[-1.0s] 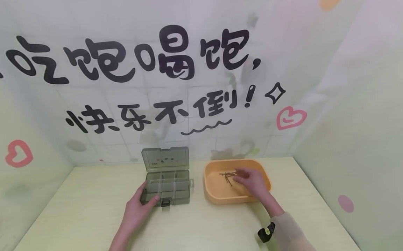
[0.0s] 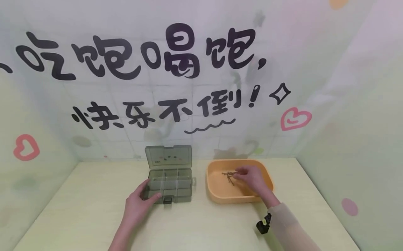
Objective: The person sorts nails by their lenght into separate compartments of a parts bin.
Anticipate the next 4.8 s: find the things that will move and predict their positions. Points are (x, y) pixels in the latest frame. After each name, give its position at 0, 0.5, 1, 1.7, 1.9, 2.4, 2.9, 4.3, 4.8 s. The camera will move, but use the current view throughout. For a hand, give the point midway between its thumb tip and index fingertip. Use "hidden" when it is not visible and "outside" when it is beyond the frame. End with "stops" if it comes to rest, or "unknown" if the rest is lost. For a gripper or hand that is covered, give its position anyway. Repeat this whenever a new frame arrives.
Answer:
long dark nail: hidden hidden hidden hidden hidden hidden (231, 176) (210, 171) (194, 175)
right hand: (229, 174) (227, 178) (225, 180) (227, 180) (227, 180) (228, 181) (226, 178) (205, 173) (189, 177)

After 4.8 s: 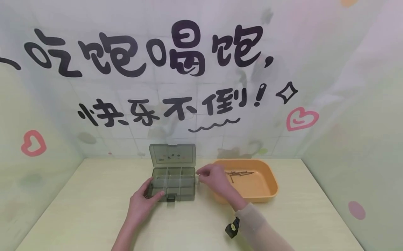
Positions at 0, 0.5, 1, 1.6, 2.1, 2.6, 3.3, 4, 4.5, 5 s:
long dark nail: (198, 174) (190, 177) (186, 182) (184, 191) stops
right hand: (193, 176) (185, 177) (181, 182) (183, 180) (201, 172) (218, 168) (234, 168) (239, 172) (239, 176) (241, 176)

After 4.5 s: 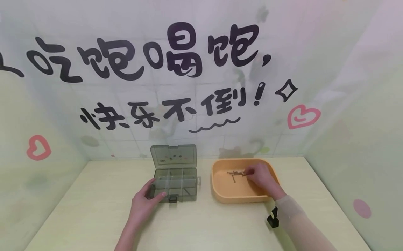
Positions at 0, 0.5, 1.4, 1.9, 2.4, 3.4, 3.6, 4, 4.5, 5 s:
long dark nail: hidden hidden (247, 176) (246, 175) (242, 171) (222, 166) (217, 166) (206, 168) (191, 176) (187, 181)
right hand: (241, 175) (242, 175) (240, 177) (240, 176) (236, 172) (216, 167) (211, 167) (199, 171) (185, 177) (181, 180)

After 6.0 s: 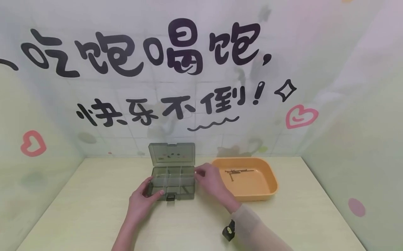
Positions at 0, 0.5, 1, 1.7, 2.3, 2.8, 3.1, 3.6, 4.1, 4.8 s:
right hand: (189, 173) (207, 167) (226, 164) (234, 167) (228, 175) stops

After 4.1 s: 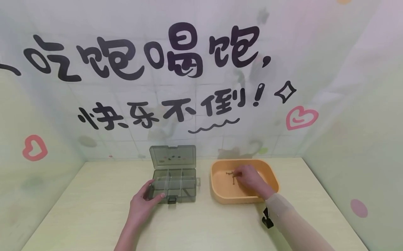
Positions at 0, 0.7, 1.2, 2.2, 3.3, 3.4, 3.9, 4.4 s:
long dark nail: (235, 175) (236, 174) (235, 173) (231, 169) (212, 168) (209, 169) (196, 176) (188, 179)
right hand: (230, 176) (230, 178) (230, 177) (224, 170) (205, 169) (203, 170) (189, 178) (182, 179)

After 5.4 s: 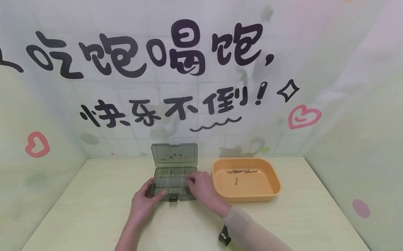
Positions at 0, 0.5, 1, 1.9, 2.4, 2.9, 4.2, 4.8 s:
long dark nail: (188, 179) (189, 190) stops
right hand: (181, 179) (184, 178) (199, 169) (234, 165) (241, 167) (243, 171) (242, 176) (241, 175)

